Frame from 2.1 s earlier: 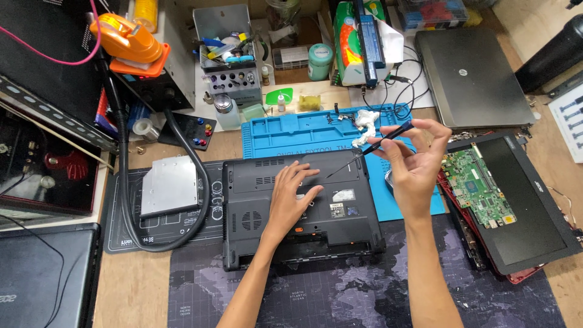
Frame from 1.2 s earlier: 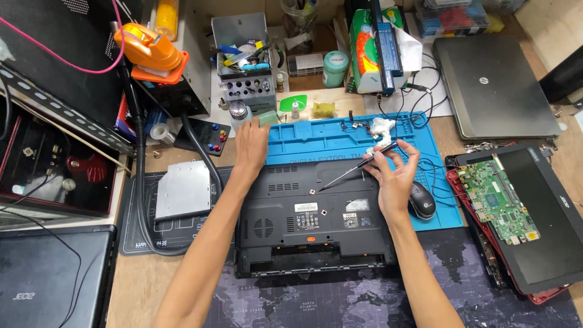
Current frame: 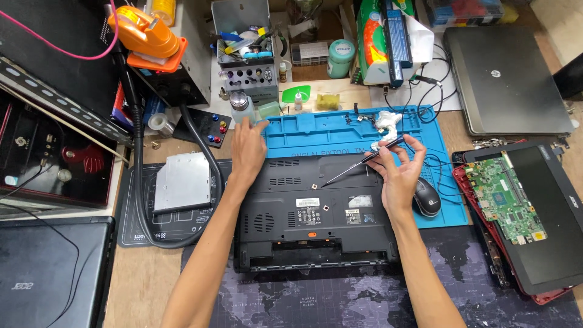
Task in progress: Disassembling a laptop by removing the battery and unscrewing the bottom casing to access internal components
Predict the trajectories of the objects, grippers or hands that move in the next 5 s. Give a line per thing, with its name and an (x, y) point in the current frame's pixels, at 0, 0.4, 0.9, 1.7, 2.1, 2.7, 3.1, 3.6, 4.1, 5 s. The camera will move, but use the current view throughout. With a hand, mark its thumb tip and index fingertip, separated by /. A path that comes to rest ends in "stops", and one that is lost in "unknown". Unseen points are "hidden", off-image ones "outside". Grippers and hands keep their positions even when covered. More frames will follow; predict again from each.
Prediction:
black-handled screwdriver: (364, 160) (364, 162) (364, 161) (363, 161) (363, 161) (334, 172) (326, 174) (312, 176) (311, 176) (318, 168)
left hand: (256, 138)/(266, 127) (277, 152)/(274, 145) (276, 132)/(273, 123) (277, 134)/(275, 127) (277, 134)/(273, 124) (300, 188)/(294, 163) (301, 194)/(293, 168) (303, 191)/(295, 170) (318, 189)/(314, 186) (316, 188)/(314, 187)
right hand: (383, 149)/(406, 137) (383, 149)/(405, 138) (383, 150)/(406, 138) (381, 150)/(405, 137) (383, 148)/(405, 136) (342, 168)/(358, 151) (330, 173)/(340, 158) (311, 164)/(317, 162) (306, 169)/(316, 159) (311, 167)/(324, 157)

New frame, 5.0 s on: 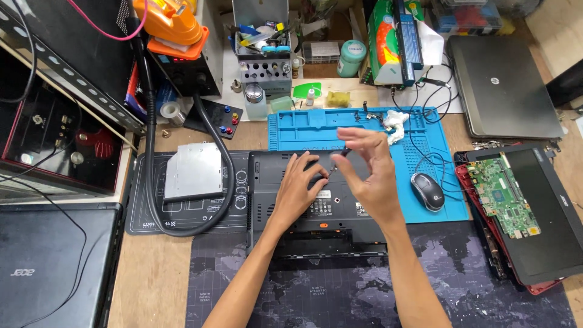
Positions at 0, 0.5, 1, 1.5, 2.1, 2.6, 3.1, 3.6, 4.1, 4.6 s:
black-handled screwdriver: (342, 157) (339, 157) (337, 160) (335, 163) (349, 151) (358, 160) (360, 162) (361, 161) stops
left hand: (328, 181)/(326, 179) (326, 180)/(328, 176) (324, 179)/(328, 174) (324, 179)/(326, 177) (326, 179)/(322, 178) (329, 179)/(321, 180) (324, 169)/(318, 179) (301, 143)/(300, 144) (279, 119)/(280, 118) (271, 128)/(280, 120)
right hand: (334, 156)/(348, 146) (344, 150)/(352, 142) (341, 155)/(349, 144) (337, 158)/(345, 143) (357, 144)/(372, 122) (353, 146)/(351, 133) (354, 146)/(352, 134) stops

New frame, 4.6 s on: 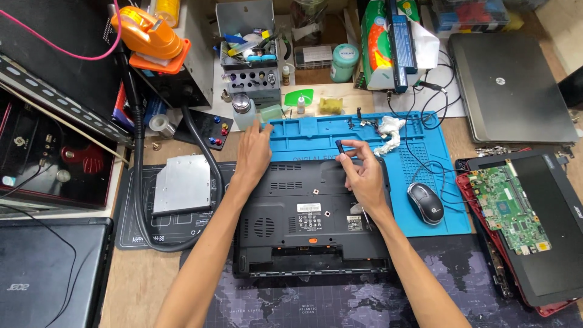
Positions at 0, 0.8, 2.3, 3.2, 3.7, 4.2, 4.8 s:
black-handled screwdriver: (350, 169) (351, 173) (352, 177) (359, 187) (322, 146) (229, 88) hidden
left hand: (260, 139)/(270, 131) (258, 149)/(268, 123) (261, 148)/(276, 132) (243, 185)/(252, 171) (241, 186)/(250, 173) (238, 183)/(248, 170) (237, 183)/(249, 173)
right hand: (344, 156)/(344, 142) (344, 157)/(343, 144) (345, 158)/(345, 145) (352, 156)/(353, 142) (322, 138)/(332, 120) (229, 92)/(232, 84) (256, 102)/(230, 80)

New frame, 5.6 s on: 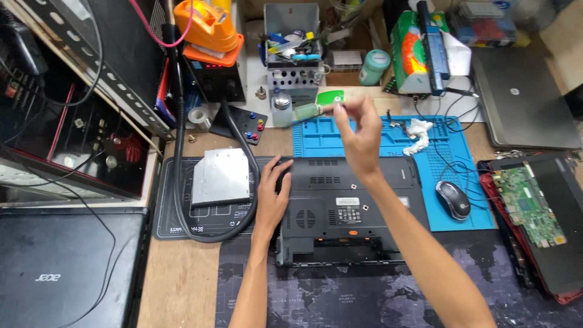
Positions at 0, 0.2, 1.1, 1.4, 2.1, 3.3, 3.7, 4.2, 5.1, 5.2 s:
black laptop access cover: (351, 174) (351, 174) (351, 174) (351, 174) (351, 174) (351, 174) (351, 176) (347, 172) (350, 164) (350, 158)
thin flat pry tool: (314, 114) (327, 166) (389, 208) (376, 210) (360, 204) (359, 213) (364, 207) (374, 203) (402, 207) (402, 208)
left hand: (289, 175)/(293, 161) (299, 173)/(307, 170) (380, 240)/(379, 256) (378, 234)/(376, 255) (334, 180)/(337, 163) (344, 189)/(341, 165) (344, 178)/(339, 160) (343, 177)/(338, 161) (339, 168)/(333, 159) (337, 166)/(340, 157)
right hand: (335, 108)/(338, 110) (354, 157)/(359, 161) (388, 207)/(401, 180) (378, 222)/(369, 206) (366, 211)/(357, 210) (362, 217)/(352, 214) (367, 212)/(360, 210) (370, 204)/(367, 201) (390, 198)/(390, 195) (389, 197)/(390, 195)

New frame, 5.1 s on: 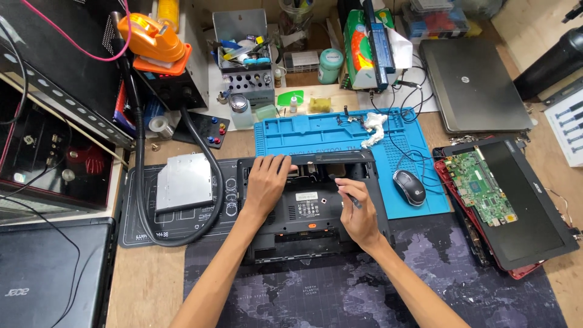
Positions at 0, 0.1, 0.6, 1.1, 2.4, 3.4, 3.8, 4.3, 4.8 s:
black laptop access cover: (312, 160) (311, 155) (261, 115) (180, 177) (209, 166) (228, 168) (266, 166) (252, 184) (188, 202)
thin flat pry tool: (352, 198) (351, 198) (347, 194) (339, 169) (236, 69) hidden hidden hidden hidden
black flexible hose: (169, 242) (169, 242) (169, 242) (169, 242) (169, 242) (169, 242) (169, 242) (169, 242) (155, 243)
left hand: (297, 165)/(290, 157) (295, 164)/(296, 155) (235, 169)/(238, 156) (203, 193)/(215, 206) (212, 195)/(230, 209) (219, 193)/(234, 208) (238, 190)/(241, 199) (154, 202)/(146, 194) (142, 221)/(141, 207)
right hand: (340, 190)/(340, 187) (340, 189)/(339, 186) (347, 200)/(341, 190) (343, 181)/(345, 173) (235, 76)/(229, 76) (248, 164)/(240, 156) (259, 208)/(257, 190) (263, 203)/(256, 193) (207, 200)/(203, 191)

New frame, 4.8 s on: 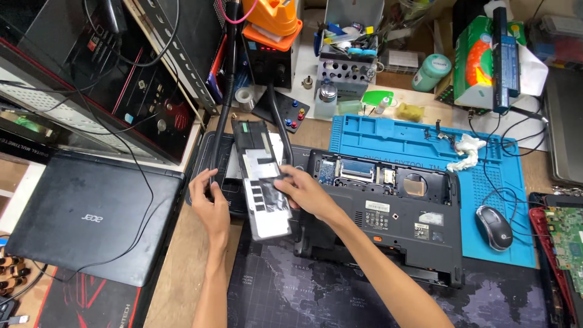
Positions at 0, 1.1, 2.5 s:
black laptop access cover: (261, 179) (254, 166) (258, 155)
left hand: (213, 185)/(217, 172) (214, 186)/(218, 178) (268, 190)/(281, 186)
right hand: (279, 183)/(275, 172) (271, 176)/(271, 155) (403, 207)/(401, 195)

